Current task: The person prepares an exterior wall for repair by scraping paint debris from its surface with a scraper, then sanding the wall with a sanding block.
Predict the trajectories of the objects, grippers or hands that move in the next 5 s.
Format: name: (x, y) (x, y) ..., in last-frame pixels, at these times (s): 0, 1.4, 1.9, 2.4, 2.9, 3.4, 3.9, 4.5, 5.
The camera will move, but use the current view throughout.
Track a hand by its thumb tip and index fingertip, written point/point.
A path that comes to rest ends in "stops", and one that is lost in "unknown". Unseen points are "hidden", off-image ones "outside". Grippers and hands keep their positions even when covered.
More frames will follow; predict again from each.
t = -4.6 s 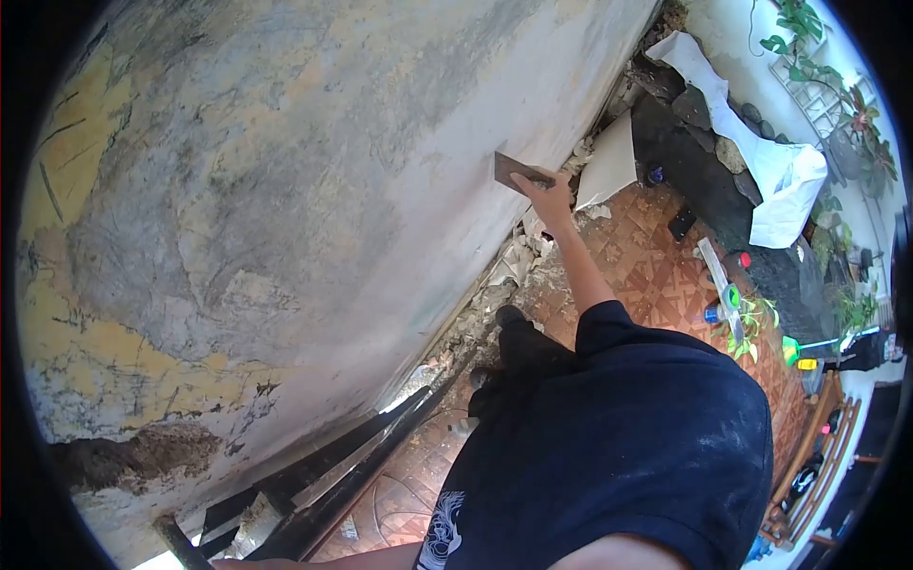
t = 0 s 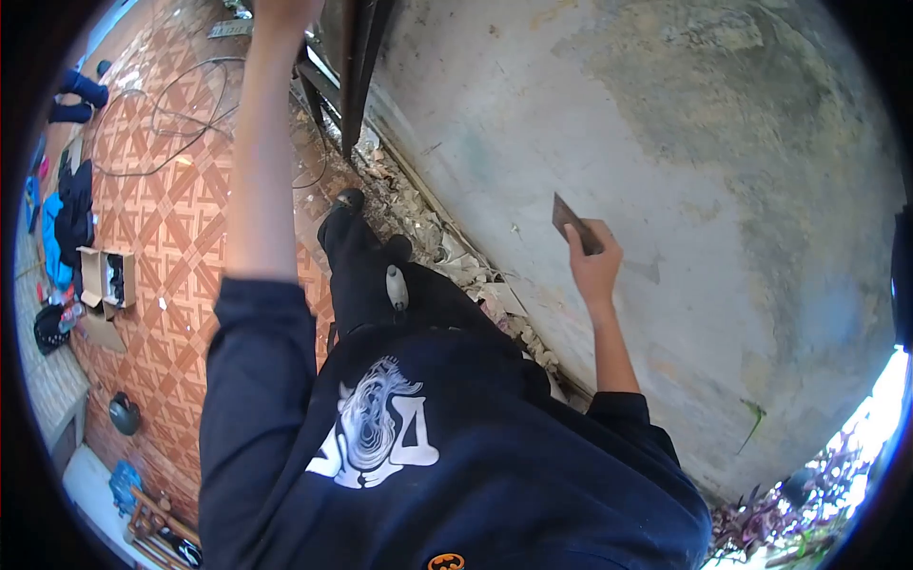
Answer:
flat rectangular metal scraper: hidden (473, 333) (444, 306) (443, 273) (429, 272) (515, 108) (510, 83) (519, 111) (531, 116)

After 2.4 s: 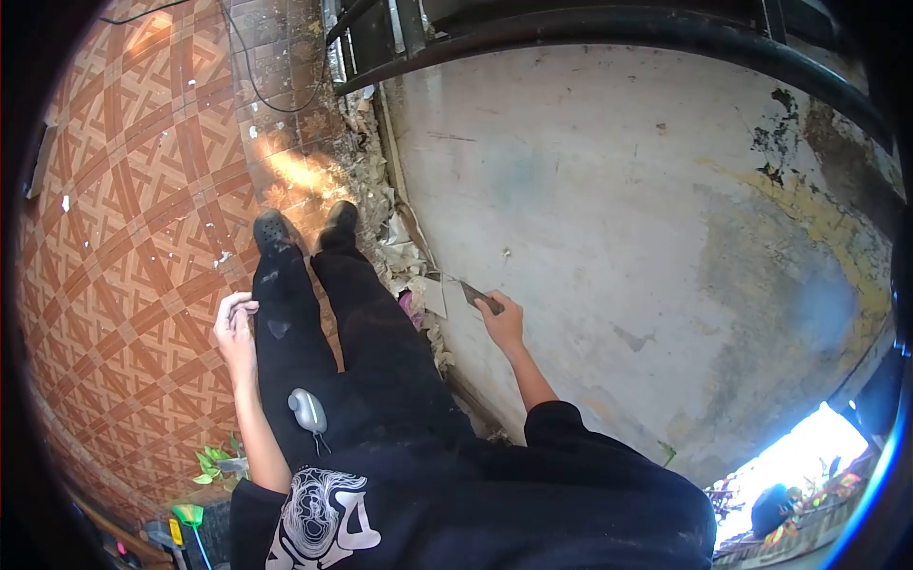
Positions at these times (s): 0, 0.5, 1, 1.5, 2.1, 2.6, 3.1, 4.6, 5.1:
flat rectangular metal scraper: (479, 298) (472, 295) (643, 203) (647, 178) (641, 205) (641, 210) (614, 188) (569, 157) (561, 156)
left hand: (241, 310)/(248, 296) (224, 313)/(230, 304) (284, 265)/(294, 257) (304, 253)/(314, 244) (296, 261)/(307, 252) (311, 254)/(322, 247) (309, 251)/(319, 242) (334, 248)/(343, 238) (337, 240)/(343, 231)
right hand: (480, 301)/(484, 298) (474, 295)/(478, 290) (641, 204)/(652, 202) (645, 181)/(657, 175) (640, 206)/(649, 205) (640, 214)/(652, 211) (612, 191)/(619, 188) (566, 160)/(572, 162) (555, 159)/(562, 157)

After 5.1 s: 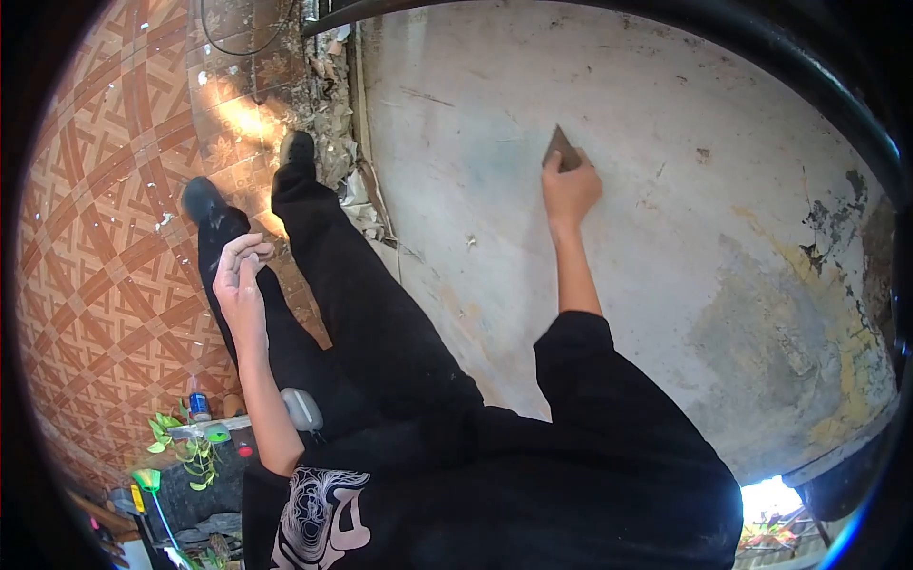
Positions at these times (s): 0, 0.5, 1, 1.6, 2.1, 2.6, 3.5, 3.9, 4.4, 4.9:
flat rectangular metal scraper: (562, 151) (531, 117) (566, 156) (564, 150) (546, 104) (551, 180) (521, 150) (513, 142) (510, 145) (515, 155)
left hand: (249, 251)/(259, 237) (256, 236)/(266, 222) (275, 227)/(286, 209) (258, 237)/(267, 219) (256, 237)/(266, 218) (257, 233)/(266, 216) (240, 251)/(247, 230) (237, 245)/(246, 230) (224, 255)/(233, 240) (225, 263)/(232, 243)
right hand: (554, 155)/(563, 153) (531, 129)/(539, 129) (566, 162)/(575, 159) (562, 159)/(573, 155) (544, 119)/(551, 123) (550, 185)/(561, 178) (520, 158)/(526, 159) (514, 154)/(522, 153) (506, 153)/(516, 150) (509, 159)/(517, 159)

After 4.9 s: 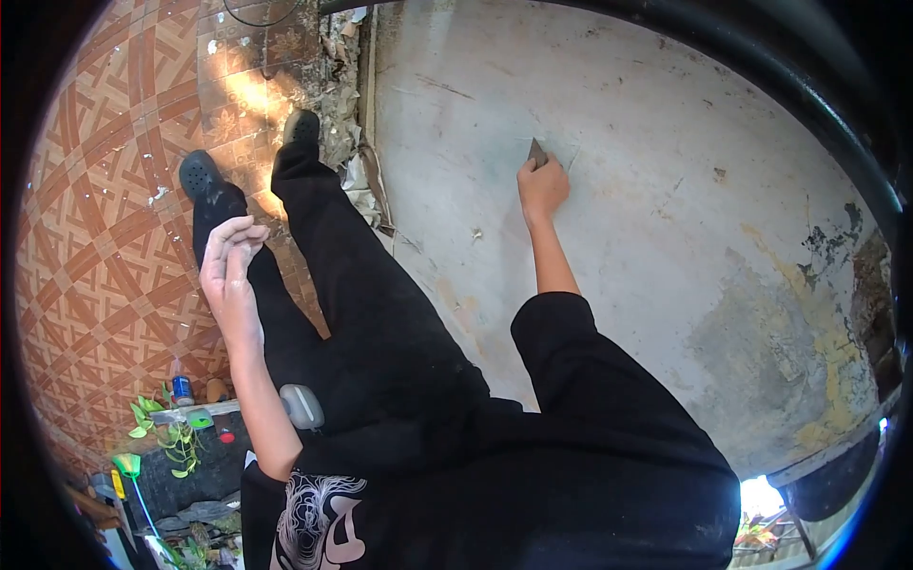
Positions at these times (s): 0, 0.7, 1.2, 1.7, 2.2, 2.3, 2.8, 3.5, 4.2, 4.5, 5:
flat rectangular metal scraper: (536, 154) (588, 199) (564, 171) (595, 180) (597, 153) (595, 148) (592, 152) (590, 153) (545, 326) outside outside
left hand: (242, 241)/(250, 219) (260, 258)/(270, 240) (256, 272)/(265, 255) (286, 253)/(295, 232) (276, 249)/(284, 230) (285, 246)/(293, 227) (262, 260)/(267, 240) (270, 268)/(279, 244) (209, 420)/(208, 399) outside outside
right hand: (531, 157)/(538, 158) (584, 203)/(594, 201) (567, 177)/(574, 179) (593, 182)/(601, 183) (595, 157)/(602, 158) (591, 151)/(597, 152) (589, 155)/(598, 157) (587, 159)/(591, 164) (565, 328)/(557, 288) outside outside

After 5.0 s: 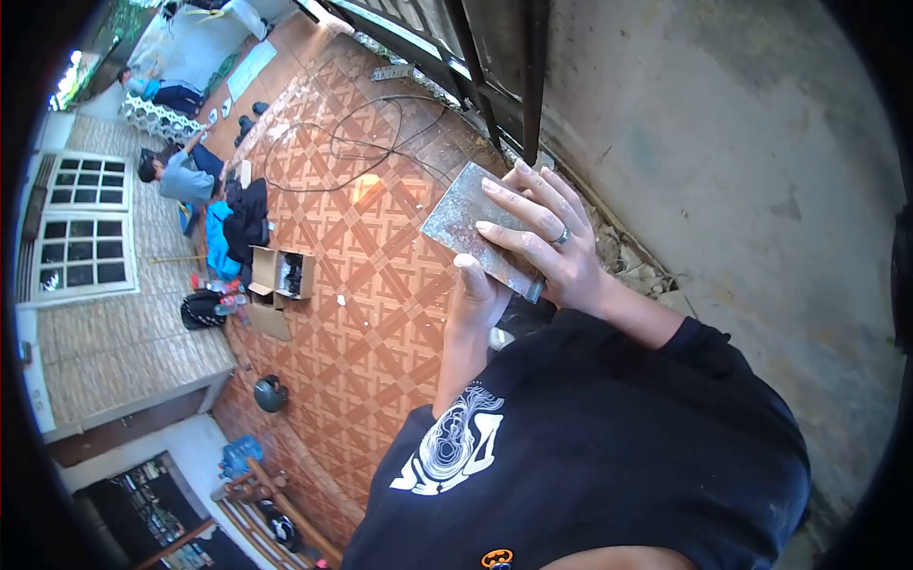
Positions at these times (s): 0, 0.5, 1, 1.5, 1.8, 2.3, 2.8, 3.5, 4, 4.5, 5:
flat rectangular metal scraper: (485, 229) (635, 319) (538, 377) (444, 428) (435, 427) (422, 424) (388, 456) (407, 448) (475, 436) (496, 438) (489, 532)
left hand: (455, 271)/(506, 191) (630, 365)/(628, 258) (569, 373)/(562, 339) (469, 419)/(463, 395) (461, 427)/(461, 402) (444, 421)/(448, 400) (402, 455)/(406, 433) (392, 450)/(407, 423) (468, 433)/(475, 411) (497, 434)/(502, 419) (488, 535)/(481, 521)
right hand: (502, 255)/(493, 226) (647, 341)/(645, 318) (574, 391)/(546, 376) (491, 442)/(448, 432) (478, 446)/(439, 426) (462, 453)/(420, 435) (433, 475)/(387, 467) (454, 420)/(437, 419) (511, 375)/(499, 374) (535, 453)/(491, 447) (473, 525)/(441, 526)

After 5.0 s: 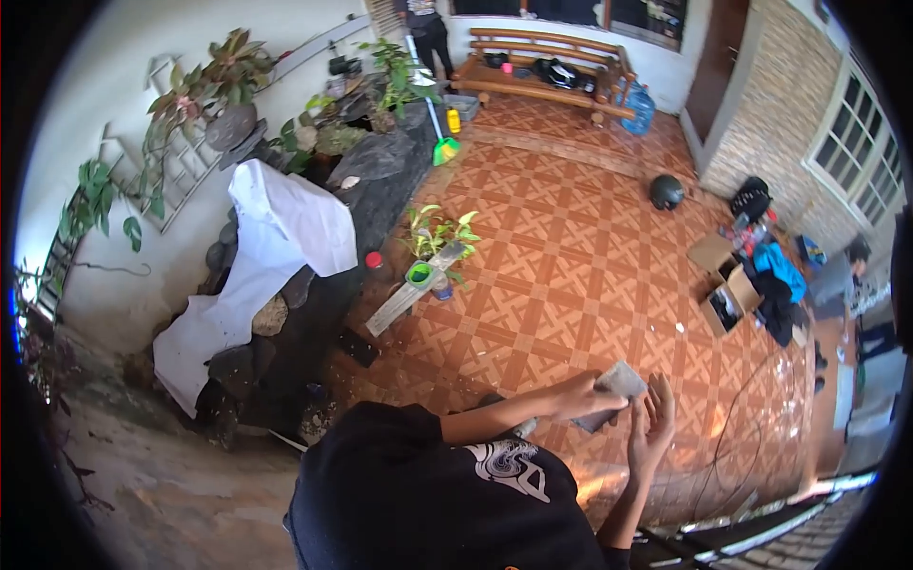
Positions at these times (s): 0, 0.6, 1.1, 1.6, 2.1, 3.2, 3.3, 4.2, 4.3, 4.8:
flat rectangular metal scraper: (609, 395) (469, 285) (424, 274) (392, 301) (327, 362) (263, 436) (263, 435) (217, 447) (207, 440) (175, 435)
left hand: (621, 403)/(622, 399) (481, 280)/(485, 288) (427, 261)/(433, 268) (396, 282)/(403, 290) (330, 348)/(342, 345) (256, 427)/(267, 438) (254, 431)/(264, 443) (215, 451)/(224, 444) (205, 446)/(215, 437) (173, 436)/(186, 436)
right hand: (637, 402)/(659, 377) (493, 277)/(494, 253) (455, 258)/(442, 244) (427, 316)/(381, 297) (343, 361)/(315, 359) (257, 374)/(239, 378) (263, 350)/(251, 354) (217, 427)/(206, 436) (206, 435)/(195, 443) (179, 431)/(173, 440)

